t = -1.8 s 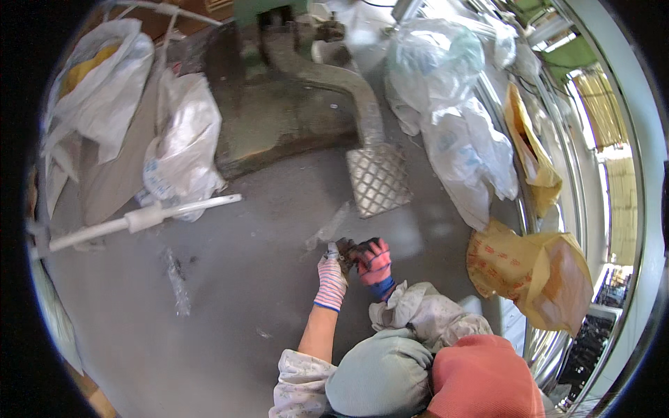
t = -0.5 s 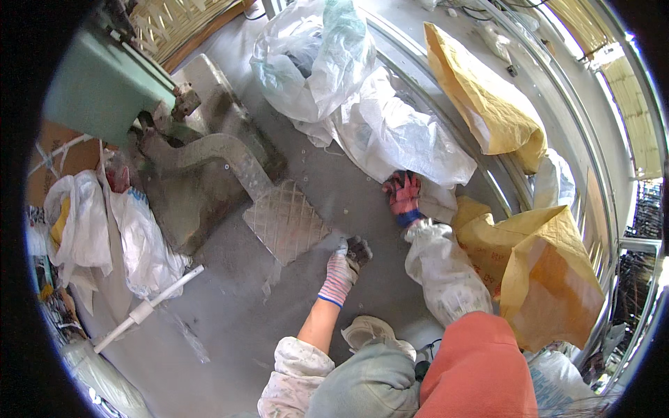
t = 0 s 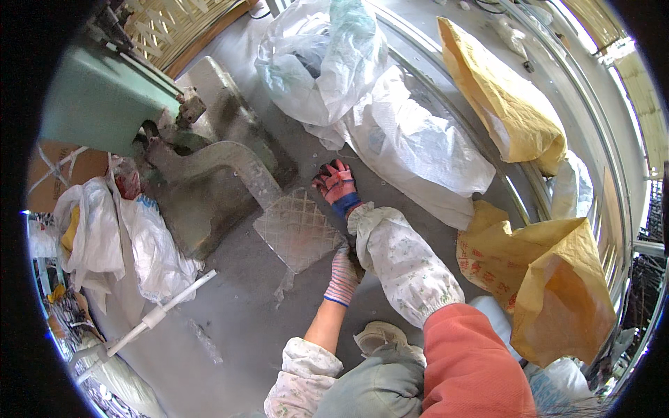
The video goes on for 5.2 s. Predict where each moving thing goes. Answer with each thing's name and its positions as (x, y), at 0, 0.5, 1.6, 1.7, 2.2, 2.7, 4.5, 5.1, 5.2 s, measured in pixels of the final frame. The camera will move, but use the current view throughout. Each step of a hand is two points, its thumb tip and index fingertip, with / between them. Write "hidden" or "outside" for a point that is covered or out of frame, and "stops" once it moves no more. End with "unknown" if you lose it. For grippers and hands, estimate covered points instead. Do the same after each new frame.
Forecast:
left hand: (344, 237)/(360, 233) (342, 239)/(351, 243) (325, 256)/(342, 256) (326, 259)/(342, 256) (316, 327)/(325, 341) (329, 367)/(341, 373) outside (455, 380)/(441, 394) (457, 379)/(443, 393)
right hand: (340, 166)/(332, 158) (366, 182)/(353, 172) (391, 187)/(391, 168) (376, 223)/(371, 207) (389, 301)/(385, 296) (336, 396)/(331, 389) (472, 401)/(476, 397) (486, 353)/(490, 350) (489, 351)/(493, 350)

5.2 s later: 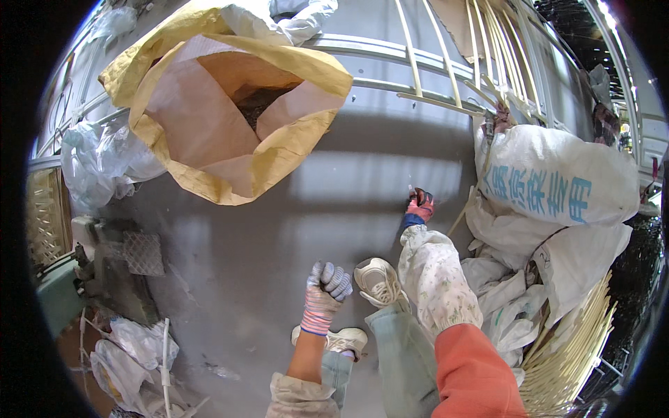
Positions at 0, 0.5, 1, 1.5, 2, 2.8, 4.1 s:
left hand: (318, 261)/(323, 285) (295, 262)/(319, 250) (268, 403)/(310, 405) unknown
right hand: (414, 192)/(417, 188) (418, 188)/(420, 187) outside unknown

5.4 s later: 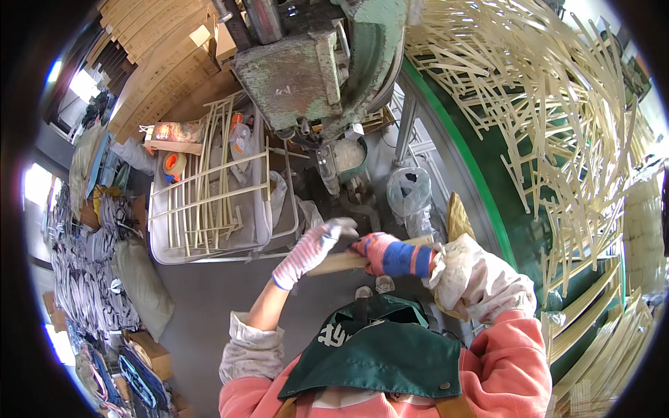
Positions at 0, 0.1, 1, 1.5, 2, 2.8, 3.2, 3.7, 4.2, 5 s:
cream metal rack frame: (361, 257) (361, 265) (281, 275) (273, 272) (320, 213) (310, 193) (313, 191) (321, 196) (305, 207) (301, 208)
cream metal rack frame: (371, 257) (371, 261) (294, 317) (456, 252) (377, 198) (351, 202) (353, 197) (351, 204) (324, 214) (359, 204)
left hand: (342, 231)/(351, 224) (353, 238)/(366, 241) (179, 323)/(192, 315) (279, 259)/(281, 254) (322, 186)/(326, 181) (328, 172)/(329, 171) (330, 169)/(333, 169) (325, 179)/(328, 182) (302, 194)/(311, 195) (294, 190)/(305, 193)
right hand: (366, 268)/(355, 256) (362, 274)/(351, 267) (394, 256)/(389, 258) (603, 230)/(598, 220) (389, 199)/(381, 189) (359, 166)/(363, 161) (335, 162)/(331, 159) (349, 150)/(339, 143) (334, 156)/(334, 157) (349, 199)/(342, 176)

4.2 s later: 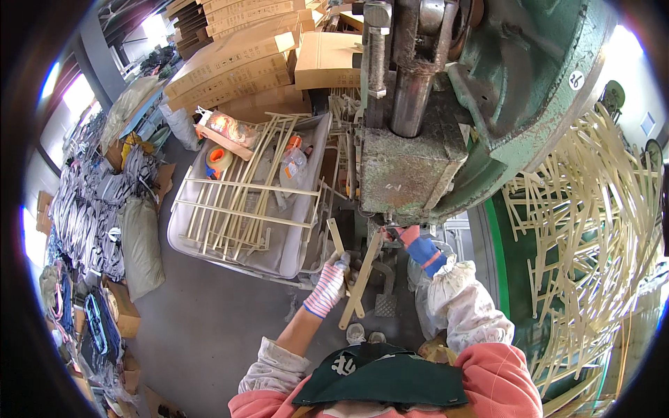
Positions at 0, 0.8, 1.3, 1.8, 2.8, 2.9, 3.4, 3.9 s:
cream metal rack frame: (344, 265) (338, 263) (336, 279) (354, 274) (342, 265) (341, 263) (342, 260) (320, 287)
cream metal rack frame: (362, 280) (394, 278) (404, 269) (402, 265) (411, 265) (411, 263) (411, 264) (391, 329)
left hand: (347, 253)/(354, 256) (337, 244)/(347, 250) (350, 266)/(354, 279) (367, 260)/(371, 273) (346, 261)/(348, 273) (346, 261)/(347, 272) (344, 259)/(344, 271) (329, 295)/(307, 286)
right hand: (384, 223)/(383, 224) (387, 271)/(388, 247) (395, 260)/(389, 241) (393, 261)/(388, 233) (415, 266)/(412, 273) (416, 266)/(413, 273) (414, 263)/(413, 271) (428, 282)/(418, 280)

